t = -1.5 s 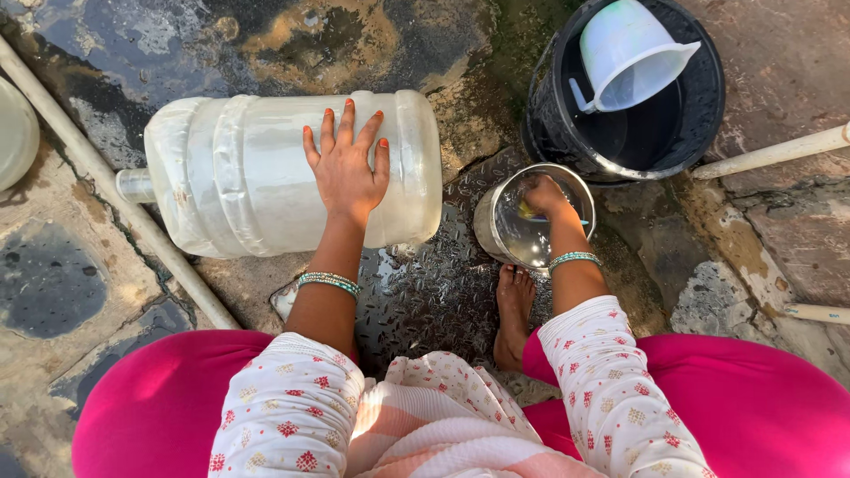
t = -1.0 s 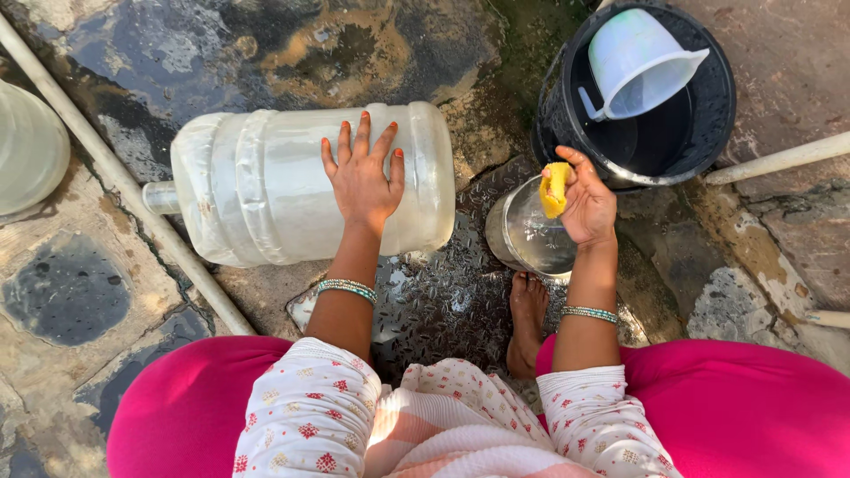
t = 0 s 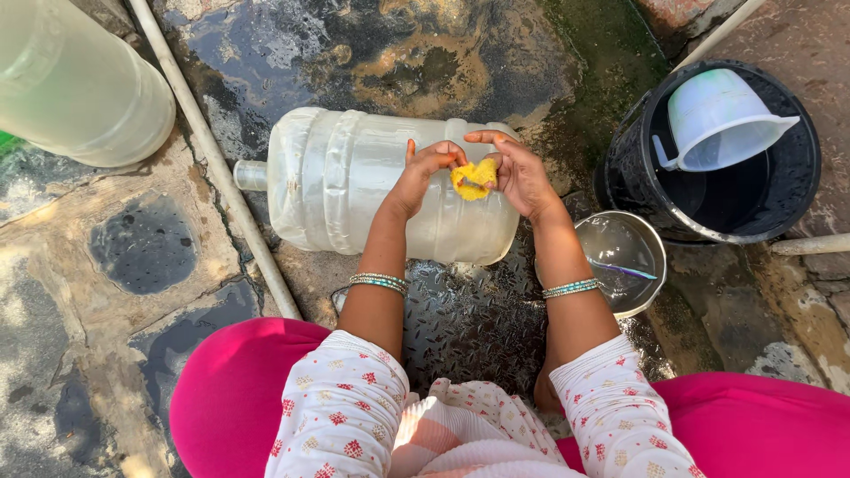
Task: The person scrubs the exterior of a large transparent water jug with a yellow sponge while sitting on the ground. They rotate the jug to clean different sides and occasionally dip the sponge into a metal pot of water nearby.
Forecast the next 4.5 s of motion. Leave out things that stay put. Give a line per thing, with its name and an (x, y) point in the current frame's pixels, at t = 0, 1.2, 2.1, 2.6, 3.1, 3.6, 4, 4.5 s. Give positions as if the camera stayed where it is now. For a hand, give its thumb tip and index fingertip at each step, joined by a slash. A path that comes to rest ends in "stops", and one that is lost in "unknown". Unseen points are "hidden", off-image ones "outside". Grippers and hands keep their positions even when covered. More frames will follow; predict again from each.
yellow sponge: (474, 178) (469, 172) (486, 184) (484, 163) (496, 171) (489, 167) (492, 142) (517, 189)
left hand: (453, 155)/(464, 165) (439, 140)/(459, 157) (477, 175)/(465, 189) (475, 177)/(467, 157) (470, 177)/(466, 168) (464, 174)/(460, 162) (459, 164)/(455, 137) (457, 140)/(454, 118)
right hand: (502, 135)/(471, 134) (466, 137)/(458, 153) (491, 161)/(512, 181) (495, 167)/(497, 151) (515, 156)/(511, 149) (467, 201)/(479, 171) (479, 171)/(485, 145) (526, 208)/(518, 184)

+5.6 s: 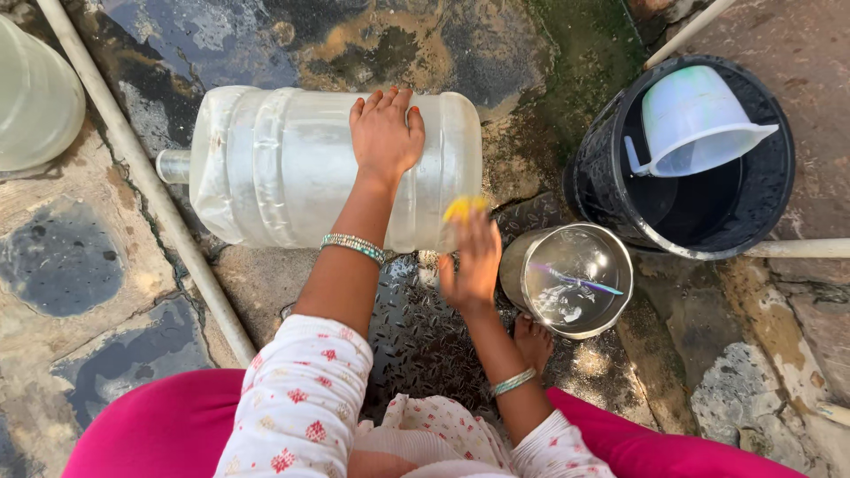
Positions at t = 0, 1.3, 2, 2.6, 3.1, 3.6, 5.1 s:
large transparent water jug: (335, 170) (402, 217) (416, 206) (412, 196) (408, 192) (406, 180) (397, 199)
yellow sponge: (465, 210) (486, 152) (321, 166) (420, 180) (499, 176) (517, 181) (313, 202)
left hand: (413, 111)/(406, 92) (340, 218)/(290, 186) (323, 204)/(278, 181) (297, 187)/(263, 168) (297, 177)/(268, 162) (298, 166)/(266, 151) (291, 174)/(268, 170)
right hand: (446, 248)/(460, 212) (444, 177)/(477, 138) (304, 195)/(320, 152) (386, 217)/(416, 169) (435, 213)/(482, 169) (459, 222)/(501, 175) (310, 256)/(322, 206)

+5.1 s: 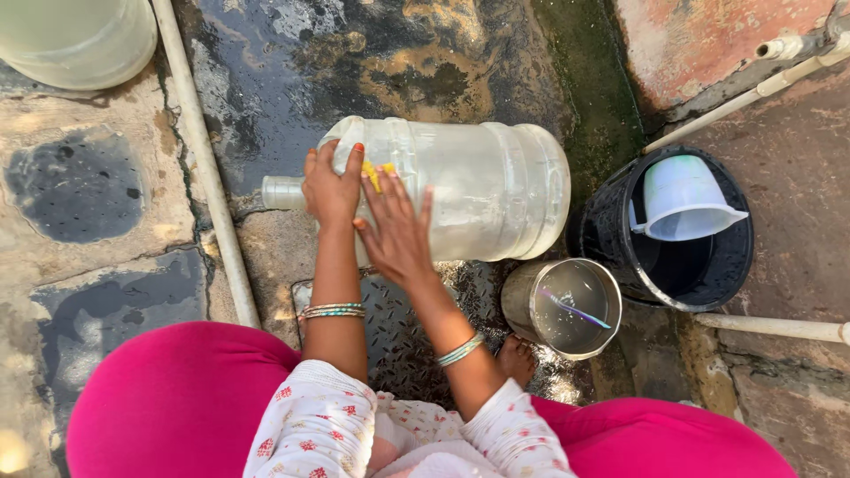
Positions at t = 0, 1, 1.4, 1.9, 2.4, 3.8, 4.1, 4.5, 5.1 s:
large transparent water jug: (438, 190) (447, 178) (453, 172) (450, 170) (456, 178) (445, 180) (442, 180) (444, 182) (449, 172)
yellow sponge: (377, 174) (534, 188) (510, 207) (579, 185) (393, 164) (532, 181) (481, 188) (527, 208) (566, 161)
left hand: (360, 148)/(335, 142) (355, 133)/(329, 127) (353, 128)/(330, 124) (336, 158)/(309, 145) (357, 146)/(315, 137) (350, 140)/(306, 133) (352, 140)/(309, 132) (354, 139)/(312, 132) (358, 154)/(311, 149)
right hand: (365, 220)/(382, 179) (467, 217)/(510, 188) (458, 234)/(493, 204) (552, 173)/(579, 174) (383, 213)/(399, 168) (477, 207)/(519, 177) (426, 229)/(465, 193) (475, 224)/(512, 203) (553, 167)/(559, 166)

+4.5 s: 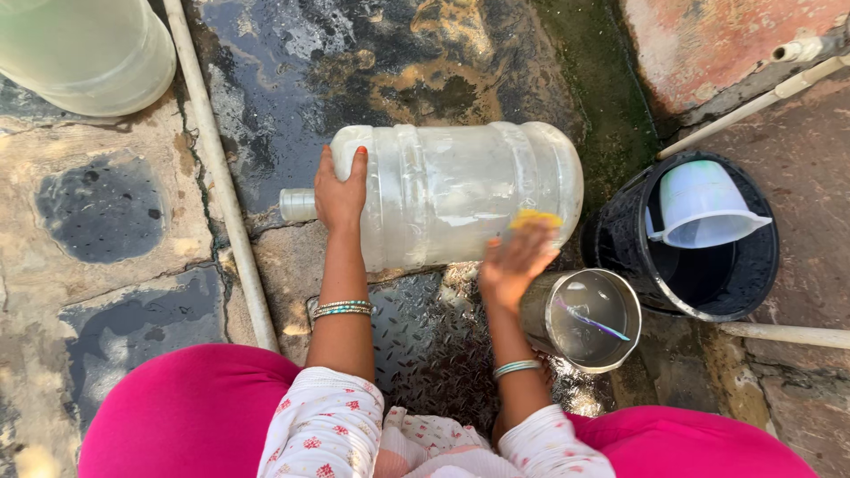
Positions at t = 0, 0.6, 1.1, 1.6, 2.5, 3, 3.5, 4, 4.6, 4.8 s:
large transparent water jug: (452, 195) (457, 185) (462, 163) (473, 150) (456, 180) (455, 192) (460, 184) (465, 176) stops
yellow sponge: (535, 222) (575, 175) (529, 150) (444, 193) (565, 162) (556, 181) (416, 214) (403, 221) (585, 204) (586, 200)
left hand: (363, 153)/(322, 147) (366, 168)/(322, 163) (372, 158)/(329, 151) (379, 151)/(338, 144) (364, 159)/(328, 140) (356, 160)/(331, 142) (356, 153)/(338, 135) (356, 144)/(344, 127) (353, 187)/(335, 173) (370, 176)/(328, 159)
right hand: (483, 237)/(520, 216) (562, 180)/(568, 180) (489, 176)/(523, 144) (423, 241)/(447, 198) (496, 163)/(548, 151) (512, 200)/(555, 171) (382, 280)/(398, 228) (370, 286)/(386, 231) (566, 197)/(573, 188) (564, 192)/(573, 197)

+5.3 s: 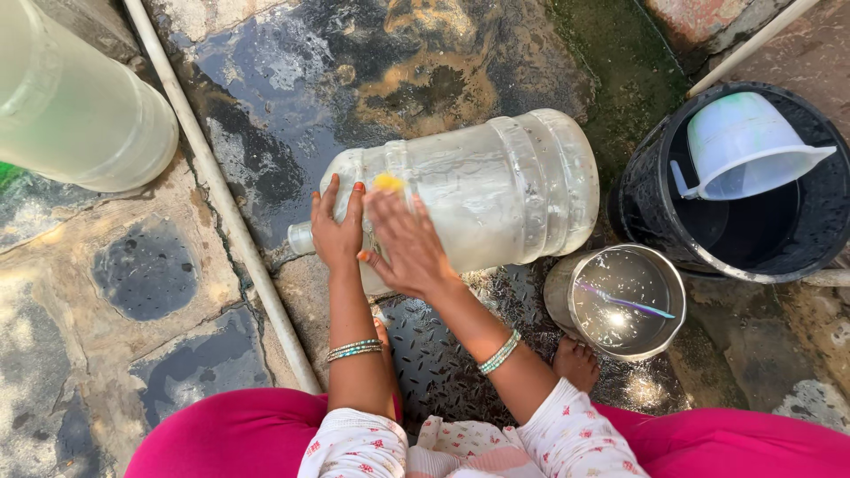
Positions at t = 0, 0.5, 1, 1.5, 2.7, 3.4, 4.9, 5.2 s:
large transparent water jug: (458, 197) (458, 196) (442, 194) (455, 204) (442, 198) (441, 193) (458, 206) (455, 208)
yellow sponge: (388, 185) (475, 163) (548, 195) (581, 155) (453, 202) (542, 201) (386, 241) (538, 208)
left hand: (362, 189)/(334, 178) (357, 178)/(332, 174) (342, 174)/(313, 169) (350, 196)/(313, 200) (337, 170)/(321, 169) (331, 168)/(330, 170) (351, 172)/(336, 162) (351, 169)/(340, 162)
right hand: (372, 247)/(390, 193) (437, 213)/(482, 159) (525, 210)/(559, 180) (564, 156)/(607, 151) (434, 238)/(460, 197) (514, 225)/(577, 206) (382, 290)/(401, 239) (500, 232)/(533, 200)

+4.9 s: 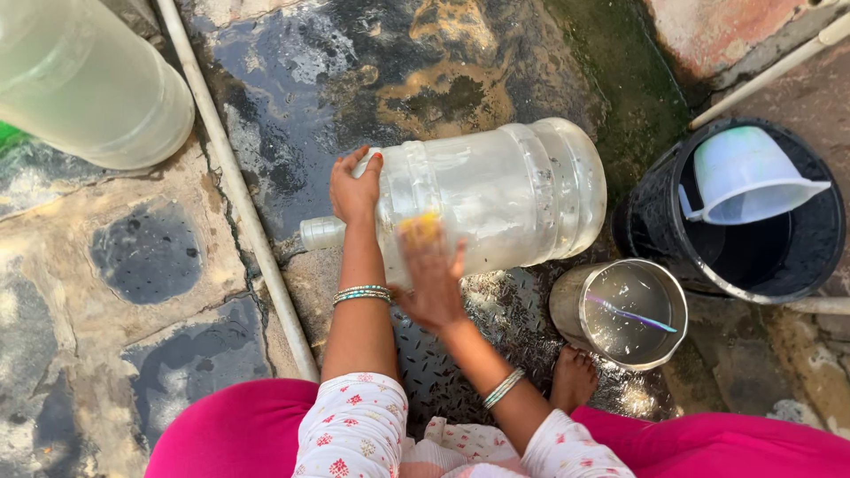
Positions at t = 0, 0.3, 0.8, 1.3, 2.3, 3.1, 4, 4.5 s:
large transparent water jug: (478, 202) (474, 203) (476, 194) (487, 189) (566, 114) (499, 178) (527, 181) (465, 249)
yellow sponge: (420, 226) (574, 206) (532, 228) (558, 282) (591, 383) (591, 383) (591, 383) hidden
left hand: (378, 157)/(361, 146) (377, 155)/(365, 147) (375, 153)/(371, 150) (343, 168)/(303, 171) outside (320, 205)/(270, 148) (293, 328)/(177, 192) (328, 138)/(262, 95)
right hand: (400, 277)/(424, 228) (517, 231)/(551, 202) (467, 263)/(505, 232) (580, 260)/(602, 248) outside/(840, 135) (678, 217)/(650, 190) (765, 206)/(715, 172) (612, 232)/(581, 221)

